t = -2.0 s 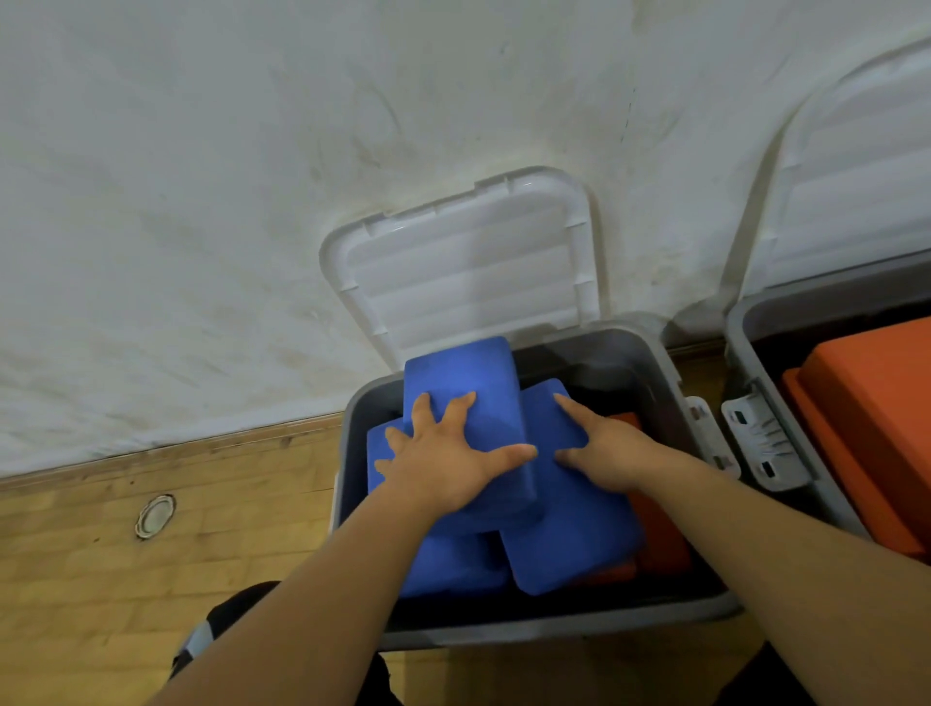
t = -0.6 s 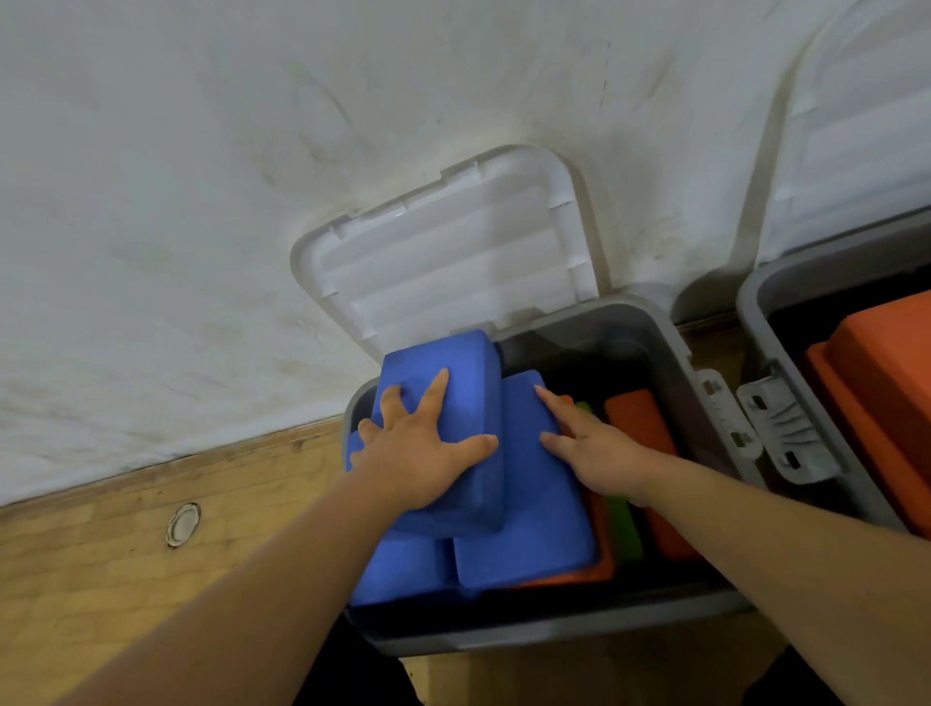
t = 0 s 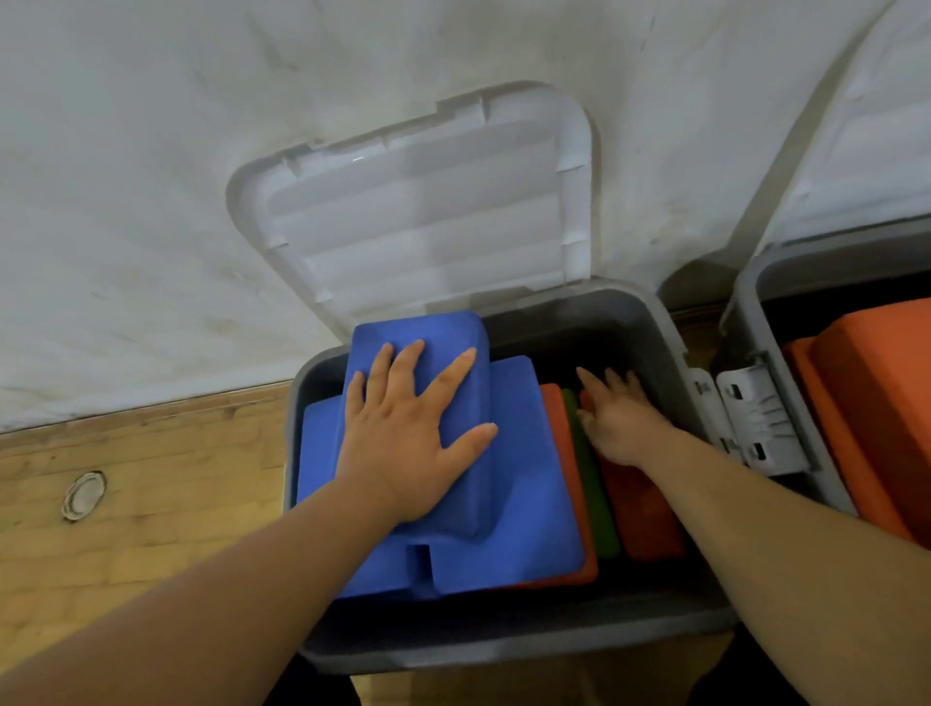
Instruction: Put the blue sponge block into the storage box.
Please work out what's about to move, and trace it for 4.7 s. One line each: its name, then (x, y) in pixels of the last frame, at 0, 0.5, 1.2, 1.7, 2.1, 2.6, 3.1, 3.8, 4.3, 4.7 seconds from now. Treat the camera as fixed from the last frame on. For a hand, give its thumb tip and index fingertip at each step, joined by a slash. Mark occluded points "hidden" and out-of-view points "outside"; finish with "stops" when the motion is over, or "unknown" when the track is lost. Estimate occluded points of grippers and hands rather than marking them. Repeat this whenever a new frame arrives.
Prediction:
blue sponge block: (422, 422) (406, 418) (405, 428) (404, 439) (417, 444) (604, 345) (603, 311) (592, 305) (640, 310) (641, 344)
orange sponge block: (637, 488) (631, 487) (639, 468) (646, 513) (656, 508) stops
left hand: (485, 423)/(466, 348) (478, 417)/(461, 343) (478, 417)/(463, 347) (467, 411)/(456, 353) (431, 436)/(383, 372) (525, 469)/(500, 400) stops
right hand: (578, 410)/(583, 366) (576, 402)/(587, 369) (645, 498)/(648, 425) (630, 573)/(634, 477) (487, 499)/(508, 400) (634, 419)/(639, 292) (640, 361)/(700, 243) (619, 352)/(714, 206) (655, 313)/(698, 203) (618, 319)/(638, 242)

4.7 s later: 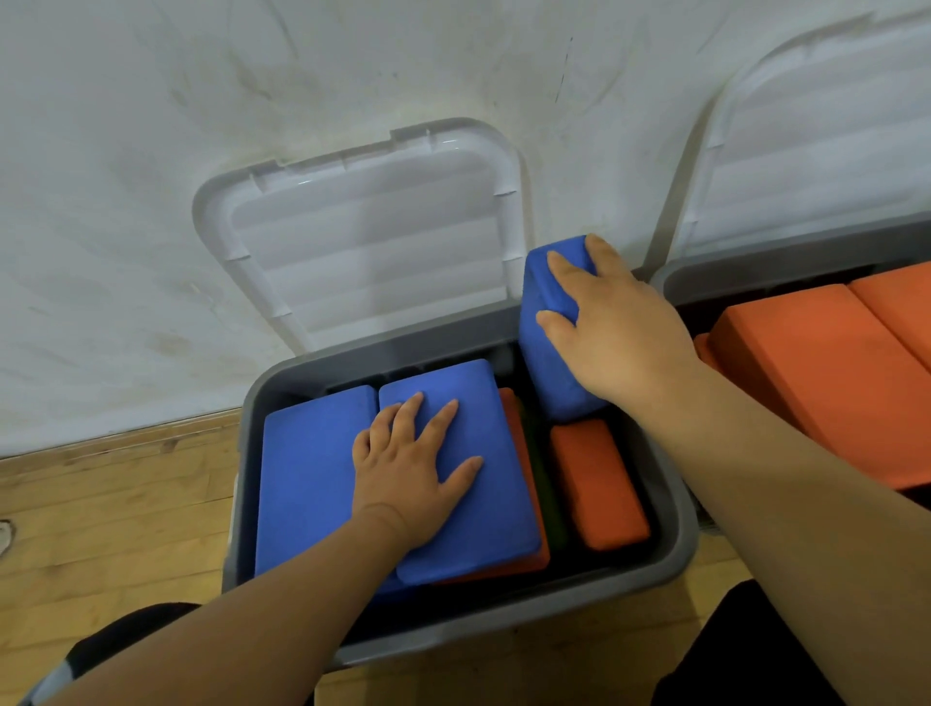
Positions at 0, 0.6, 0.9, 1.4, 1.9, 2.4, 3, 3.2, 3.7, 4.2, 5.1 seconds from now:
blue sponge block: (564, 323) (533, 346) (534, 346) (530, 352) (543, 367) stops
blue sponge block: (460, 472) (460, 472) (460, 472) (460, 472) (460, 472) (457, 464) (450, 469) (457, 464) (666, 363) (665, 397) (581, 426)
blue sponge block: (313, 480) (313, 480) (313, 480) (313, 480) (313, 480) (313, 480) (313, 480) (313, 480) (313, 480) (313, 480) (335, 462)
left hand: (473, 455)/(448, 398) (470, 454)/(447, 401) (469, 453)/(447, 402) (468, 454)/(445, 403) (470, 456)/(445, 404) (458, 448)/(442, 395) (437, 472)/(423, 406) (437, 466)/(425, 400) (657, 376)/(619, 307) (582, 372)/(556, 312) (306, 446)/(271, 383)
right hand: (546, 306)/(558, 245) (516, 350)/(516, 315) (514, 353)/(522, 317) (512, 380)/(521, 338) (467, 369)/(469, 329) (466, 389)/(470, 340) (454, 414)/(472, 351) (471, 414)/(477, 349) (688, 305)/(703, 256) (645, 323)/(663, 269) (350, 453)/(356, 368)

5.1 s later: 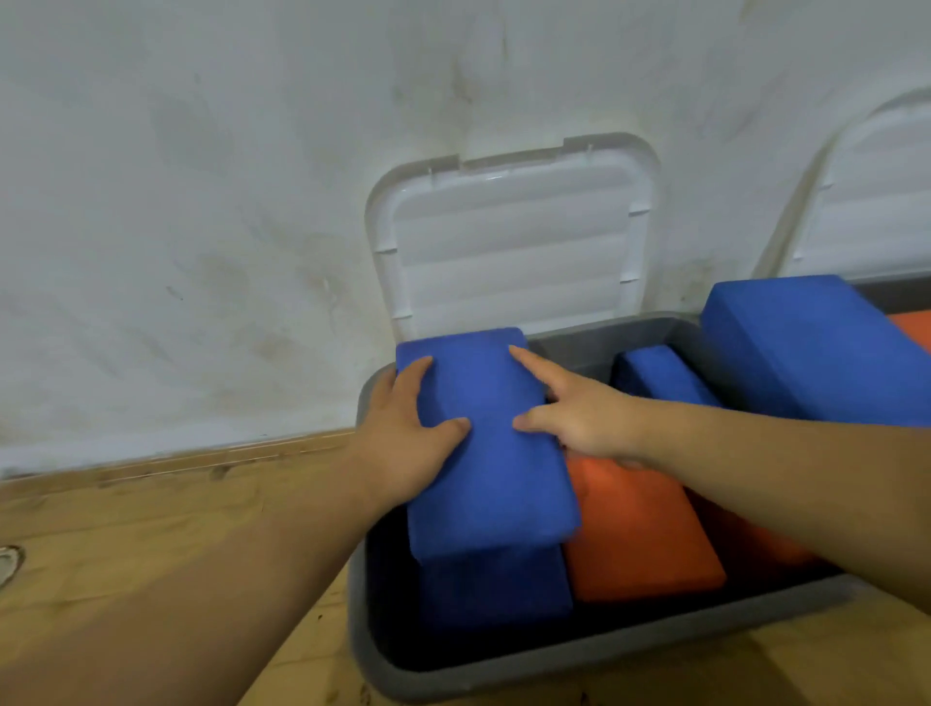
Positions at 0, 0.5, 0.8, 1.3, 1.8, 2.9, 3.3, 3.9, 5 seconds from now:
blue sponge block: (484, 441) (811, 280) (851, 334) (853, 310) stops
orange sponge block: (637, 524) (637, 524) (637, 524) (637, 524) (620, 490) (462, 465) (456, 463) (455, 465) (446, 486)
green sponge block: (715, 473) (715, 473) (715, 473) hidden hidden (627, 514) (626, 518) (633, 460) (391, 405)
left hand: (462, 416)/(424, 353) (838, 282)/(725, 213) (877, 318)/(811, 265) (577, 425)/(548, 368) (527, 508)/(513, 445) (531, 440)/(503, 387) (518, 438)/(500, 389) (518, 430)/(493, 380) (479, 358)/(464, 325)
right hand: (510, 427)/(509, 347) (828, 197)/(831, 152) (885, 259)/(887, 232) (631, 363)/(617, 311) (603, 466)/(626, 384) (589, 469)/(581, 420) (573, 479)/(555, 417) (613, 402)/(571, 353) (559, 437)/(567, 399)

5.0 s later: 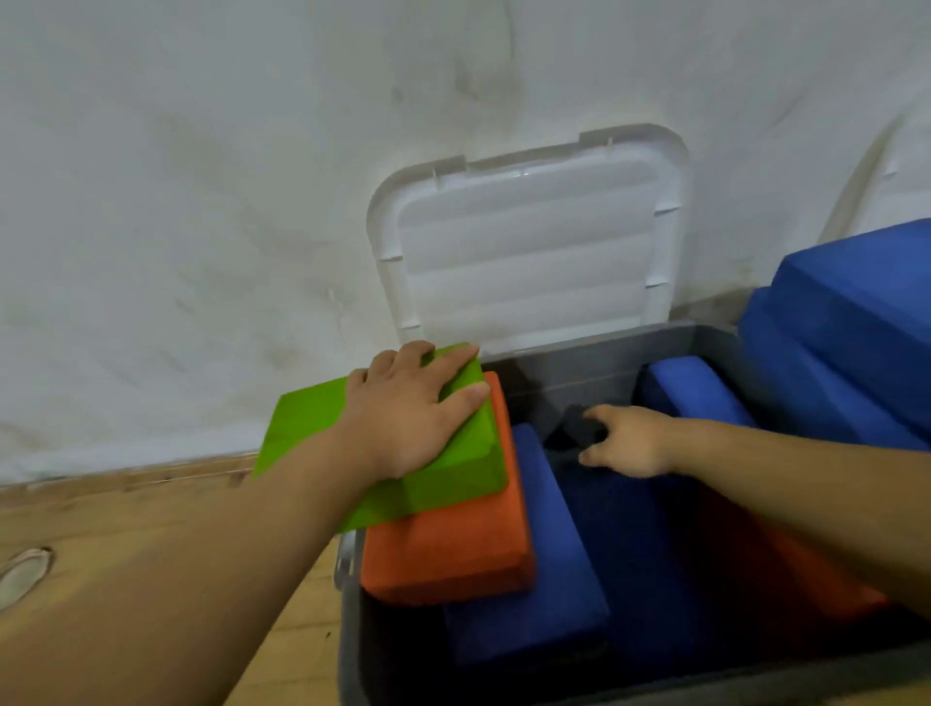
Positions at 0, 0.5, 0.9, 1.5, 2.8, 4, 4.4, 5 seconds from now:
orange sponge block: (448, 509) (448, 509) (448, 509) (448, 509) (448, 509) (463, 496) (457, 503) (485, 478)
green sponge block: (381, 437) (394, 436) (382, 445) (388, 454) (403, 470) (641, 424) (640, 584) (648, 577)
blue sponge block: (640, 560) (653, 584) (644, 571) (659, 522) (728, 566) stops
left hand: (482, 380)/(470, 339) (486, 384)/(478, 342) (482, 383)/(475, 341) (500, 386)/(488, 344) (451, 405)/(386, 356) (518, 485)/(489, 419) (501, 481)/(483, 418) (486, 442)/(422, 384)
right hand: (576, 458)/(586, 415) (594, 531)/(581, 464) (606, 496)/(579, 447) (614, 485)/(581, 416) (484, 444)/(483, 373) (589, 413)/(600, 285) (607, 554)/(590, 490) (515, 498)/(504, 388)

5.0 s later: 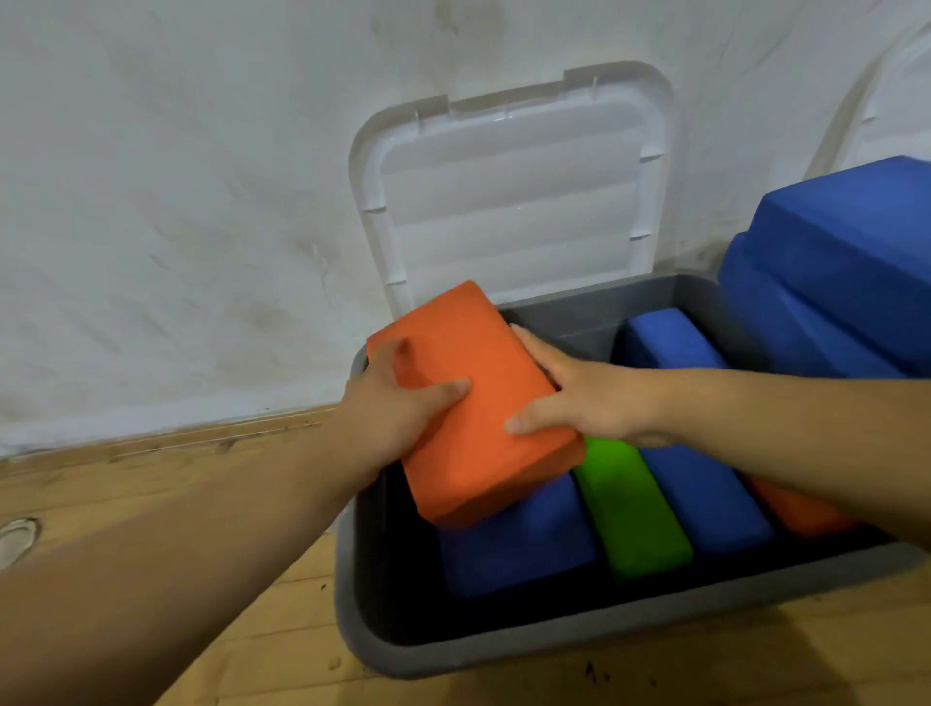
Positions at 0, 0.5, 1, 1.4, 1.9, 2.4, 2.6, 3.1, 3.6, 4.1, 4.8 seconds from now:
orange sponge block: (473, 403) (564, 313) (608, 240) (630, 320) (603, 372) (607, 376) (600, 358) stops
blue sponge block: (516, 531) (516, 531) (516, 531) (516, 531) (516, 531) (525, 480) (526, 479) (464, 376) (555, 304) (578, 339) (545, 372)
green sponge block: hidden hidden hidden hidden hidden hidden hidden (508, 522) (508, 522) (524, 501) (400, 370)
left hand: (474, 380)/(409, 331) (524, 457)/(496, 394) (520, 457)/(493, 394) (520, 456)/(495, 394) (521, 458)/(496, 391) (514, 453)/(476, 380) (508, 452)/(487, 376) (469, 314)/(443, 240) (495, 425)/(458, 372) (499, 469)/(443, 413) (432, 346)/(403, 261)
right hand: (502, 430)/(490, 328) (621, 394)/(596, 247) (648, 192)/(664, 115) (598, 260)/(603, 211) (584, 370)/(587, 331) (586, 370)/(593, 328) (545, 365)/(541, 320) (525, 323)/(500, 255) (565, 288)/(560, 217) (544, 351)/(540, 276) (526, 408)/(527, 354)

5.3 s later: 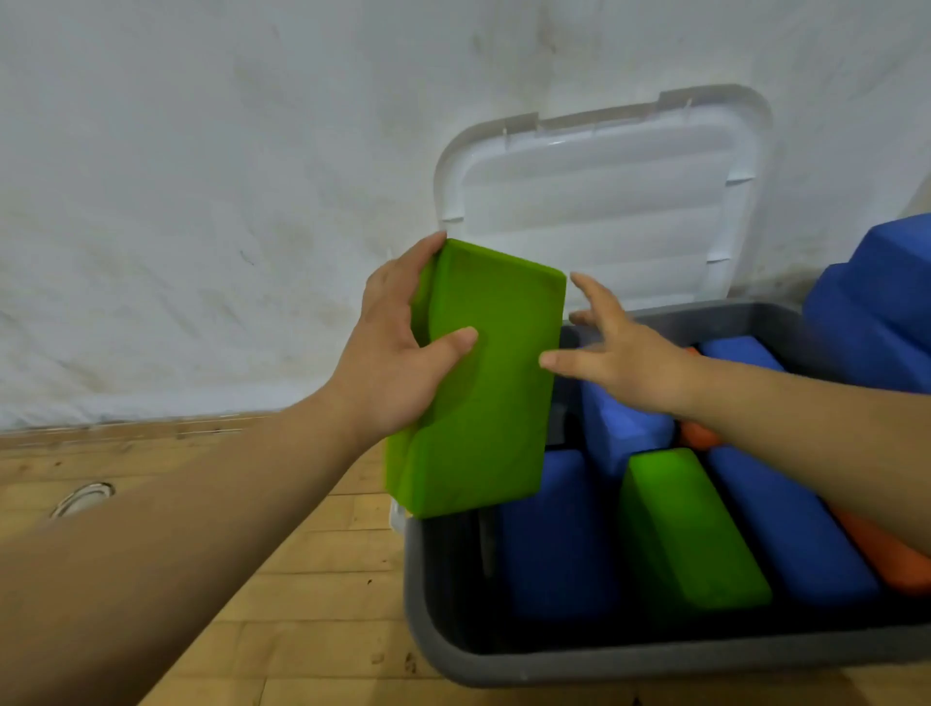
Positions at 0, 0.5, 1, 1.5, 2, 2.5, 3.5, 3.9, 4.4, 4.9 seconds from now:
green sponge block: (474, 378) (146, 263) (210, 390) (177, 422) (245, 440) (270, 445) (353, 415) (434, 314) (573, 218) hidden
blue sponge block: (556, 539) (556, 539) (549, 538) (542, 547) (538, 538) (536, 529) (621, 537) stops
left hand: (469, 331)/(436, 231) (392, 305)/(382, 184) (421, 364)/(423, 285) (412, 358)/(406, 280) (416, 350)/(408, 275) (433, 341)/(428, 272) (459, 319)/(466, 250) (489, 234)/(484, 147) (511, 170)/(486, 136) (511, 261)/(504, 237)
right hand: (537, 370)/(567, 279) (482, 392)/(488, 314) (512, 495)/(512, 433) (519, 489)/(493, 446) (520, 481)/(488, 447) (498, 496)/(473, 434) (550, 459)/(555, 341) (555, 334)/(553, 216) (584, 292)/(603, 161) (590, 359)/(562, 282)

